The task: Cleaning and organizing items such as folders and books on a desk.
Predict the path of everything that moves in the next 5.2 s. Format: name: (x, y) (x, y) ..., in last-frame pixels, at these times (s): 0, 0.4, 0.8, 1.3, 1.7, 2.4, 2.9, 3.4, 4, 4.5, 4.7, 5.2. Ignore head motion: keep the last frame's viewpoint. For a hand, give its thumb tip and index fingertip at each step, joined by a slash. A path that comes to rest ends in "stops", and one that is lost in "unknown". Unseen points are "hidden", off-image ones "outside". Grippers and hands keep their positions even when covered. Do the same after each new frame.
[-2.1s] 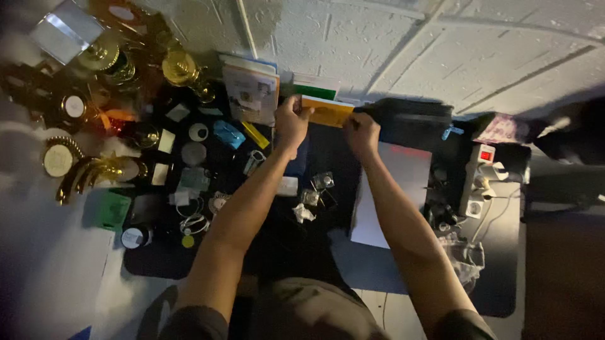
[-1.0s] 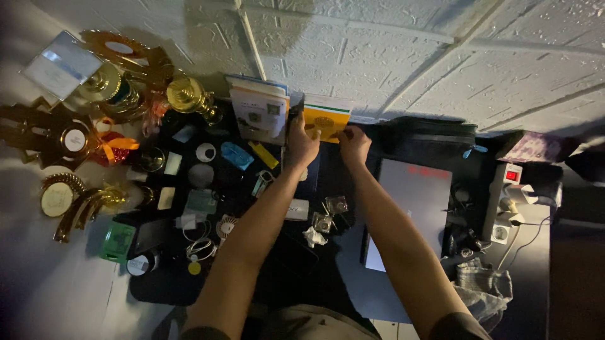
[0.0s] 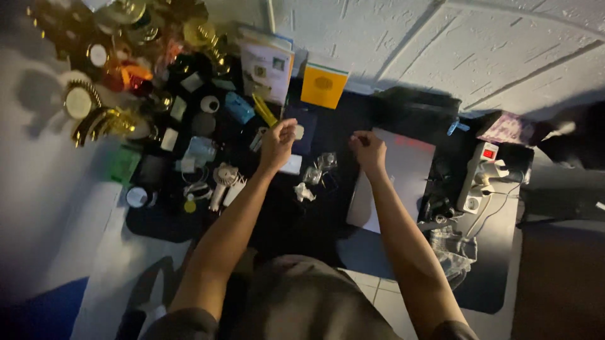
dark blue book with pale emblem: (302, 130) (302, 130) (302, 130) (302, 130) (291, 137) (287, 131) (306, 130) (337, 139) (337, 139) (344, 138) stops
small beige and brown book: hidden hidden hidden hidden hidden hidden (282, 124) (288, 127) (299, 132) (300, 124) (309, 114) (371, 194)
left hand: (294, 132)/(295, 122) (286, 161)/(285, 152) (281, 170)/(280, 162) (278, 161)/(273, 151) (285, 143)/(275, 137) (285, 130)/(269, 120) (282, 135)/(274, 132) (281, 126)/(275, 131) (287, 136)/(282, 131) (292, 130)/(286, 123) (305, 126)/(304, 115) (361, 203)/(367, 190)
right hand: (353, 137)/(356, 134) (350, 158)/(351, 153) (344, 162)/(347, 158) (343, 152)/(346, 148) (313, 129)/(318, 131) (297, 127)/(314, 125) (318, 117)/(324, 116) (350, 130)/(356, 131) (353, 139)/(359, 135) (411, 229)/(421, 222) (424, 247)/(445, 246) (444, 271)/(477, 272)

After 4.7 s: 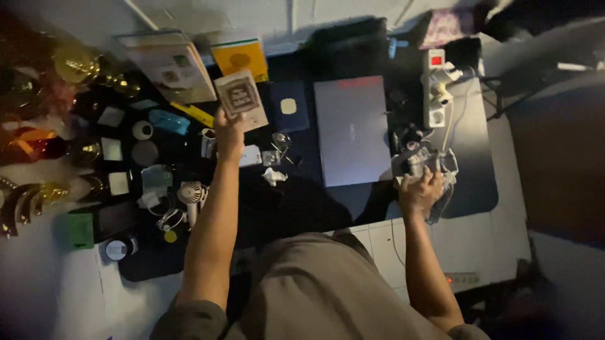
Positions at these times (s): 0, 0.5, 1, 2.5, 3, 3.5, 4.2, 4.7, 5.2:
small beige and brown book: (241, 100) (326, 151) (355, 172) (375, 174) (375, 172) (352, 165) (346, 168) (330, 173) (326, 173)
grey checked cloth: (427, 172) (434, 173) (432, 171) (391, 124) (383, 114) (380, 141) (359, 144) (348, 124) (344, 133)
left hand: (242, 113)/(237, 103) (319, 163)/(321, 149) (348, 181)/(352, 164) (363, 179)/(385, 174) (354, 165)/(385, 153) (344, 159)/(346, 153) (334, 147)/(353, 141) (322, 149)/(348, 134) (305, 148)/(340, 137)
right hand: (407, 175)/(425, 165) (436, 188)/(466, 175) (427, 179)/(453, 180) (387, 138)/(379, 141) (384, 127)/(383, 128) (379, 143)/(371, 145) (354, 169)/(349, 153) (337, 154)/(337, 130) (333, 161)/(336, 136)

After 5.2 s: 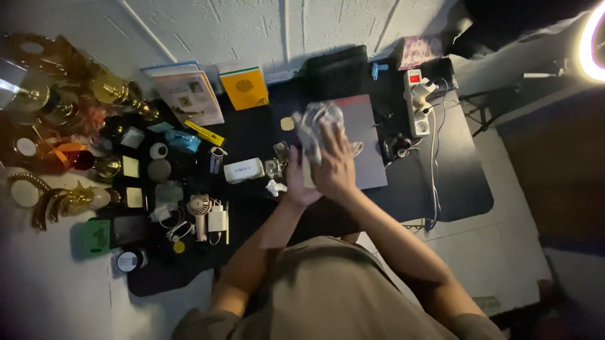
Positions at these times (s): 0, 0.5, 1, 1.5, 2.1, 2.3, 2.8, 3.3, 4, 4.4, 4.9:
small beige and brown book: (308, 168) (308, 137) (343, 162) (323, 164) (322, 140) (328, 150) (311, 129) (349, 157) (320, 143) (332, 152) (324, 155)
grey checked cloth: (320, 127) (318, 153) (351, 145) (333, 150) (342, 153) (353, 133) (330, 172) (333, 162) (379, 162) (350, 143) (362, 164)
left hand: (289, 146)/(319, 135) (291, 147)/(317, 139) (348, 164)/(335, 134) (319, 141)/(336, 142) (315, 143)/(321, 136) (324, 153)/(331, 147) (308, 140)/(312, 134) (345, 165)/(342, 133) (310, 143)/(308, 137) (330, 162)/(330, 151) (316, 154)/(314, 143)
right hand: (313, 155)/(313, 132) (315, 179)/(312, 158) (354, 151)/(340, 142) (335, 166)/(326, 168) (345, 161)/(333, 159) (353, 147)/(344, 148) (340, 167)/(329, 169) (349, 159)/(338, 158) (409, 147)/(394, 150) (349, 162)/(347, 137) (368, 171)/(368, 163)

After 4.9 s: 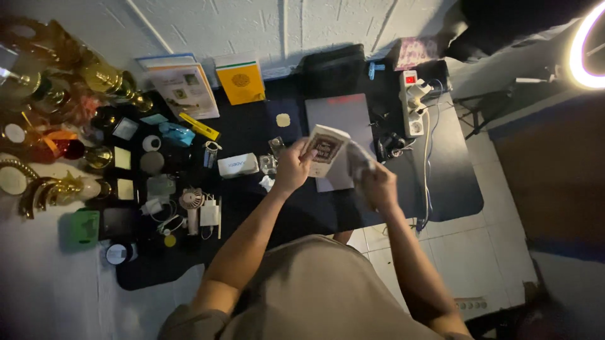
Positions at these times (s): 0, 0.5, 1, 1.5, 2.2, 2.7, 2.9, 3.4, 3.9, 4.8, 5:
small beige and brown book: (324, 151) (313, 153) (294, 144) (226, 85) (234, 82) (235, 83) (232, 82) (227, 79) (235, 83) stops
grey checked cloth: (360, 162) (404, 187) (398, 160) stops
pale pink illustrated paperback bundle: (183, 92) (183, 92) (183, 92) (183, 92) (183, 92) (183, 92) (183, 92) (183, 92) (183, 92) (186, 76) (193, 54)
blue Paperline writing pad: (167, 59) (167, 59) (167, 59) (167, 59) (167, 59) (167, 59) (167, 59) (167, 59) (167, 59) (167, 47) (182, 15)
left hand: (315, 150)/(314, 139) (305, 150)/(305, 146) (286, 144)/(286, 137) (218, 92)/(212, 83) (246, 104)/(225, 91) (252, 105)/(228, 95) (251, 104)/(227, 94) (245, 103)/(220, 95) (187, 110)/(186, 100) (143, 126)/(150, 120) (131, 126)/(141, 117)
right hand: (366, 169)/(367, 162) (417, 173)/(414, 178) (344, 131)/(343, 117) (242, 74)/(239, 69) (238, 69)/(239, 63) (237, 67)/(242, 64) (236, 66)/(243, 64) (231, 74)/(240, 71) (191, 84)/(190, 67) (190, 73)/(190, 57) (201, 57)/(206, 44)

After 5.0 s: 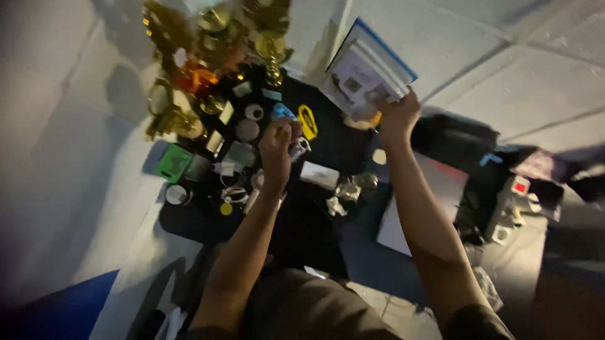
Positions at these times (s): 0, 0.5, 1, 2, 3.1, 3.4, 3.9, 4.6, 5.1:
pale pink illustrated paperback bundle: (362, 83) (435, 228) (422, 274) (399, 263) (408, 269) (391, 250) (374, 247) (390, 258) (388, 257)
blue Paperline writing pad: (386, 52) (475, 178) (460, 282) (442, 282) (505, 318) (548, 335) (453, 290) outside outside
pale blue notebook with circles: hidden (451, 172) (420, 273) (396, 259) (416, 267) (389, 247) (365, 237) (396, 259) (415, 265)
left hand: (285, 128)/(293, 121) (418, 234)/(408, 181) (412, 244)/(414, 252) (409, 243)/(416, 253) (397, 235)/(405, 247) (382, 217)/(390, 230) (367, 231)/(372, 237) (374, 223)/(381, 233) (376, 228)/(371, 234)
right hand: (374, 96)/(386, 87) (457, 212)/(467, 210) (438, 270)/(458, 273) (458, 295)/(455, 281) (442, 286)/(430, 279) (471, 300)/(458, 290) (428, 275)/(423, 269) (425, 268)/(411, 253) (427, 274)/(419, 270)

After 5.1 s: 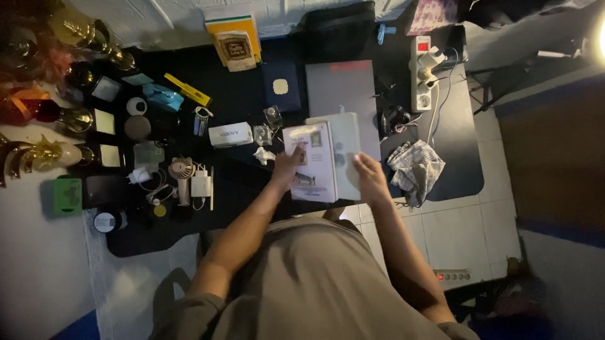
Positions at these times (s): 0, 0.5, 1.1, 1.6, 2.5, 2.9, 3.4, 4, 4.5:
grey checked cloth: (416, 170) (416, 170) (416, 170) (416, 170) (421, 152) (345, 159) (345, 144) (391, 112) (436, 138)
pale pink illustrated paperback bundle: (310, 162) (322, 167) (327, 164) (320, 166) stops
pale blue notebook with circles: (342, 156) (395, 159) (374, 162) (353, 161) (334, 148) (364, 135) (367, 124) (355, 123) (366, 120)
left hand: (302, 145)/(304, 154) (319, 153)/(307, 163) (312, 154)/(294, 151) (336, 151)/(344, 152) (325, 147)/(332, 141) (322, 134)/(354, 140) (320, 127)/(360, 131) (340, 120)/(362, 115) (337, 106)/(354, 97)
right hand: (355, 157)/(348, 159) (411, 164)/(409, 163) (393, 167)/(388, 168) (383, 159)/(375, 160) (423, 166)/(436, 161) (333, 181)/(335, 153) (335, 166)/(337, 143) (373, 127)/(390, 107) (444, 144)/(431, 133)

